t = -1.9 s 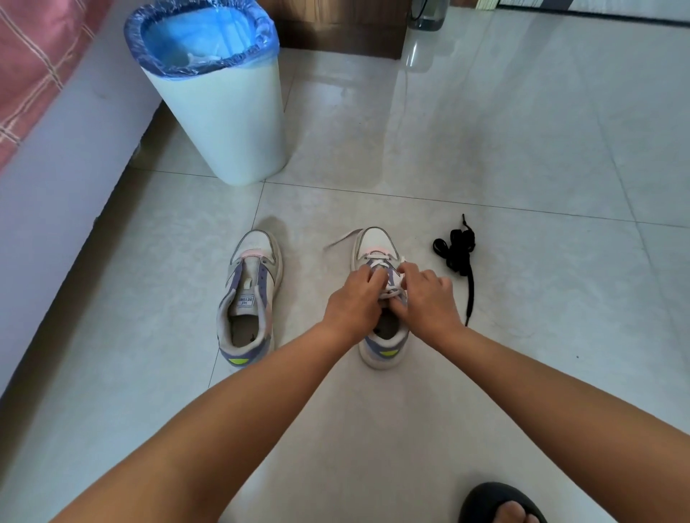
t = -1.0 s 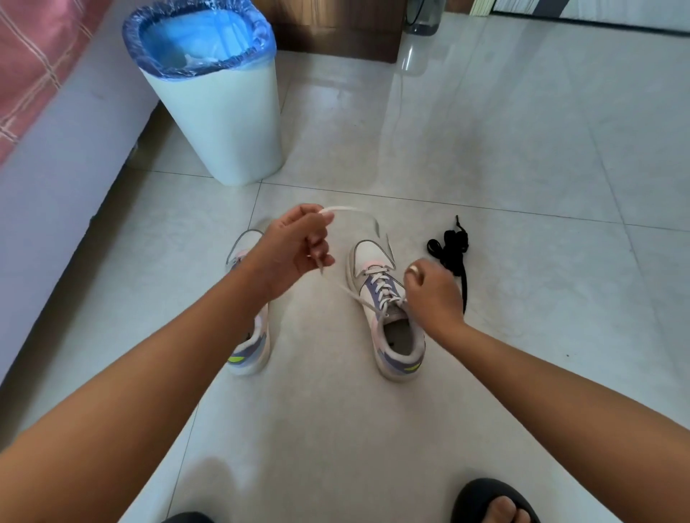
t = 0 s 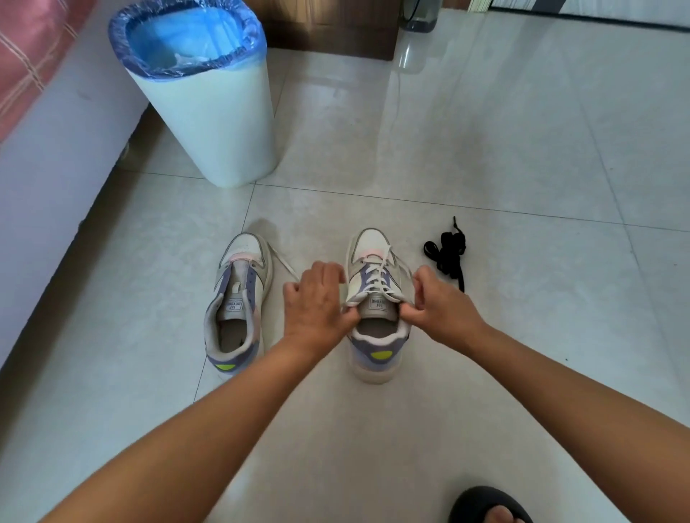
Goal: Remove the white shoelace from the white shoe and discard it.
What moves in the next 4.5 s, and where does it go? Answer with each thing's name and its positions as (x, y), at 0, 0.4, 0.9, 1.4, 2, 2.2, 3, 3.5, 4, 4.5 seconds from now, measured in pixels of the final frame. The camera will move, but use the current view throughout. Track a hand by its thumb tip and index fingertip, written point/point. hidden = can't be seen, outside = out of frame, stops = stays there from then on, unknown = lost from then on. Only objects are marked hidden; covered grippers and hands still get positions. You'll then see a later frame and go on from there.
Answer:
white and purple sneaker: (376, 305) (370, 346) (357, 342) stops
white shoelace: (376, 280) (369, 331) (366, 334) (366, 320) (366, 318) (365, 318) (366, 312) (365, 307) (368, 309) (363, 303)
left hand: (349, 304)/(338, 279) (355, 355)/(344, 341) (361, 339)/(346, 348) (348, 324)/(341, 309) (332, 322)/(326, 326) (325, 314)/(317, 315) (295, 316)/(295, 302) (348, 309)/(342, 319) (309, 308)/(301, 297) (333, 304)/(331, 321)
right hand: (399, 305)/(417, 293) (383, 360)/(397, 350) (374, 339)/(384, 343) (393, 330)/(391, 321) (395, 320)/(407, 326) (400, 318)/(416, 326) (438, 300)/(445, 305) (387, 308)/(401, 316) (457, 299)/(468, 297) (415, 289)/(419, 305)

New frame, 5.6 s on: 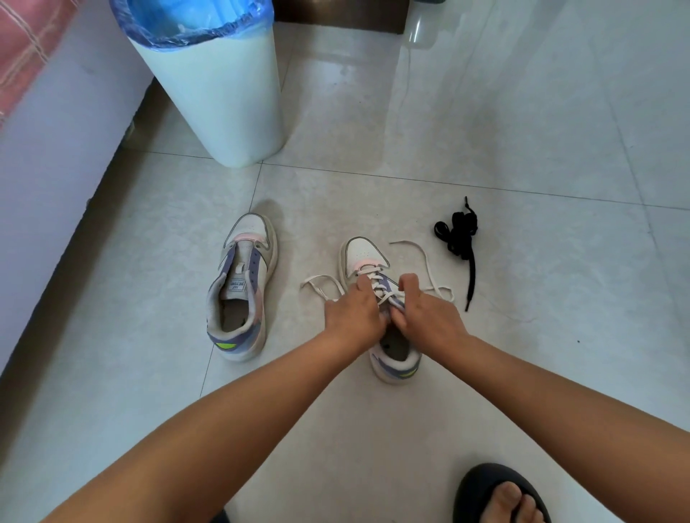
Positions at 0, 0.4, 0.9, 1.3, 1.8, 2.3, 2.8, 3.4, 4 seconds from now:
white shoelace: (385, 291) (385, 291) (386, 303) (388, 302) (383, 296) (381, 296) (380, 287) (383, 284) (391, 275)
left hand: (376, 306)/(361, 283) (349, 306)/(335, 290) (374, 307)/(367, 319) (378, 306)/(368, 310) (357, 297)/(352, 292) (338, 294)/(337, 301) (353, 292)/(354, 305) (367, 293)/(363, 306) (292, 272)/(289, 270)
right hand: (389, 301)/(402, 284) (408, 305)/(423, 297) (397, 310)/(400, 313) (393, 304)/(404, 313) (418, 307)/(421, 303) (416, 293)/(420, 297) (400, 287)/(405, 290) (409, 281)/(408, 288) (480, 262)/(483, 263)

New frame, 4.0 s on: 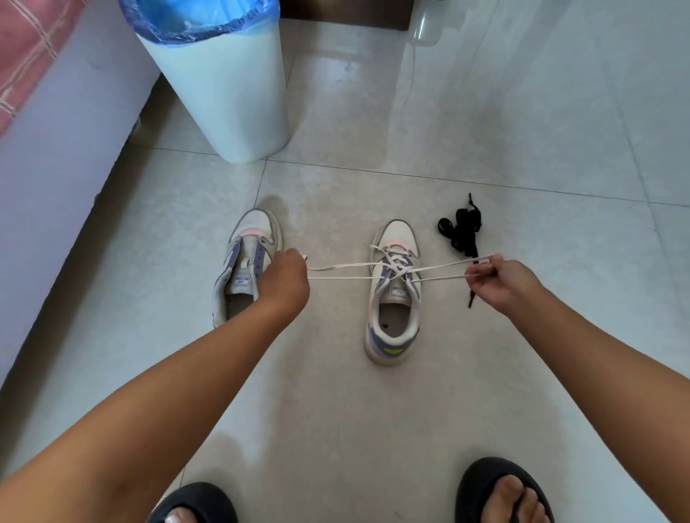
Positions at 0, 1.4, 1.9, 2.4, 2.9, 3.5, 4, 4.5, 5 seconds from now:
white and purple sneaker: (395, 292) (404, 294) (342, 284) (365, 296) (371, 299) (374, 310) (363, 305) (367, 320) (372, 324)
white shoelace: (396, 270) (403, 271) (364, 265) (366, 275) (366, 275) (372, 284) (347, 272) (346, 295) (379, 294)
left hand: (296, 267)/(293, 265) (387, 291)/(381, 273) (326, 273)/(312, 268) (349, 289)/(340, 276) (340, 303)/(360, 284) (355, 311)/(355, 300) (316, 235)/(319, 230) (297, 271)/(316, 207) (352, 310)/(344, 311)
right hand: (484, 258)/(487, 259) (435, 249)/(442, 257) (498, 285)/(505, 264) (382, 287)/(386, 271) (403, 303)/(395, 291) (394, 309)/(380, 290) (380, 313)/(375, 298) (381, 322)/(386, 311) (398, 262)/(387, 286)

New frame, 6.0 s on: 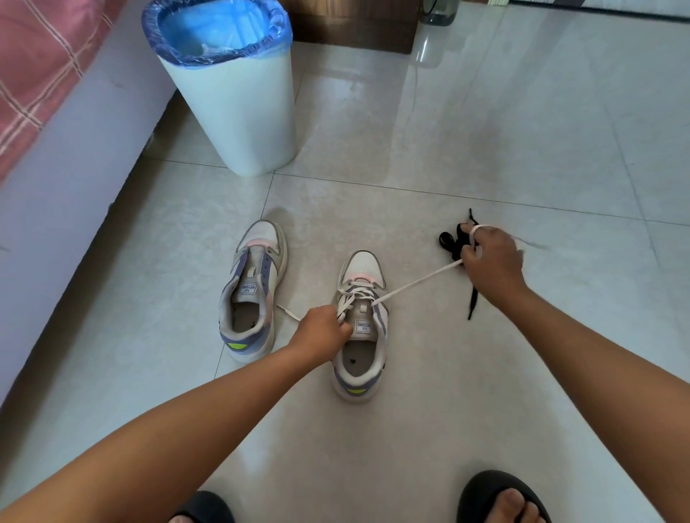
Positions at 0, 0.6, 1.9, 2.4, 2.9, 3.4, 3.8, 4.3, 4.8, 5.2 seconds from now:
white and purple sneaker: (361, 326) (398, 318) (403, 306) (398, 302) (401, 308) (392, 277) (409, 275) (402, 276) (414, 269) (404, 291)
white shoelace: (383, 298) (389, 328) (436, 268) (435, 273) (425, 276) (398, 267) (391, 284) (384, 279) (371, 285) (378, 272)
left hand: (345, 321)/(338, 328) (371, 402)/(372, 422) (380, 299)/(381, 288) (359, 309)/(370, 306) (388, 322)/(381, 326) (371, 311)/(366, 316) (386, 340)/(382, 340) (377, 324)/(373, 341) (334, 326)/(321, 368) (328, 265)/(330, 284)
right hand: (462, 248)/(460, 245) (406, 296)/(402, 281) (500, 204)/(502, 205) (402, 313)/(415, 315) (405, 316)/(409, 310) (406, 300)/(411, 288) (426, 283)/(436, 278) (416, 275)/(424, 272) (431, 263)/(435, 260) (402, 283)/(408, 292)

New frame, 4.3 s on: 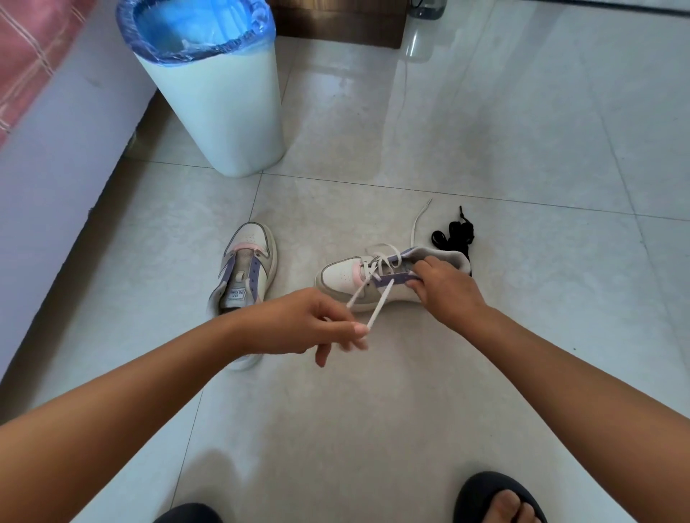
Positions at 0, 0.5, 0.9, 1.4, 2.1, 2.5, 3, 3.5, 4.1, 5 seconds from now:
white and purple sneaker: (395, 277) (406, 270) (396, 293) (387, 299) (363, 291) (364, 306) stops
white shoelace: (374, 284) (360, 293) (368, 276) (385, 273) (380, 245) (371, 259) (363, 266) (364, 271) (373, 286) (373, 283)
left hand: (367, 331)/(364, 347) (322, 336)/(309, 380) (317, 269)/(319, 289) (375, 307)/(363, 298) (337, 284)/(354, 270) (338, 277)/(352, 263) (367, 306)/(356, 297) (360, 305)/(349, 296) (356, 300)/(347, 294) (357, 297)/(349, 292)
right hand: (409, 276)/(417, 272) (423, 263)/(428, 260) (395, 285)/(400, 294) (415, 284)/(415, 283) (389, 165)/(387, 177) (375, 205)/(376, 208) (385, 295)/(384, 306) (383, 300)/(386, 290) (395, 322)/(386, 320) (375, 301)/(379, 300)

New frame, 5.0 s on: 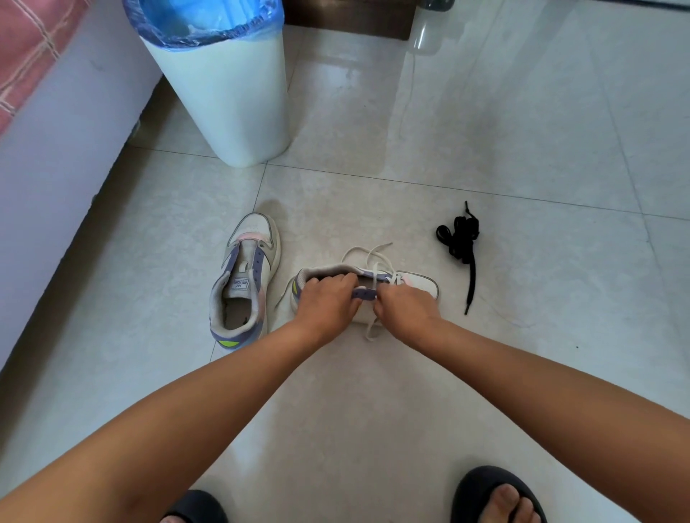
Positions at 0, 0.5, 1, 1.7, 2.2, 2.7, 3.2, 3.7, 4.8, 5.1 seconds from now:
white and purple sneaker: (365, 295) (365, 295) (363, 287) (357, 287) (367, 302) (366, 302) (369, 302) (380, 304) (395, 302) (420, 293)
white shoelace: (377, 276) (379, 293) (379, 284) (385, 289) (365, 268) (365, 268) (367, 268) (376, 268) (373, 265) (362, 257)
left hand: (360, 290)/(353, 285) (360, 288)/(352, 283) (360, 283)/(350, 277) (365, 288)/(354, 290) (360, 283)/(347, 269) (337, 297)/(337, 278) (353, 267)/(349, 275) (363, 268)/(354, 274) (351, 255)/(349, 269) (314, 239)/(317, 253)
right hand: (378, 294)/(383, 294) (379, 313)/(389, 313) (380, 298)/(387, 300) (411, 315)/(415, 312) (372, 286)/(384, 270) (393, 288)/(384, 272) (382, 288)/(384, 269) (395, 288)/(397, 275) (411, 281)/(413, 271) (435, 270)/(436, 262)

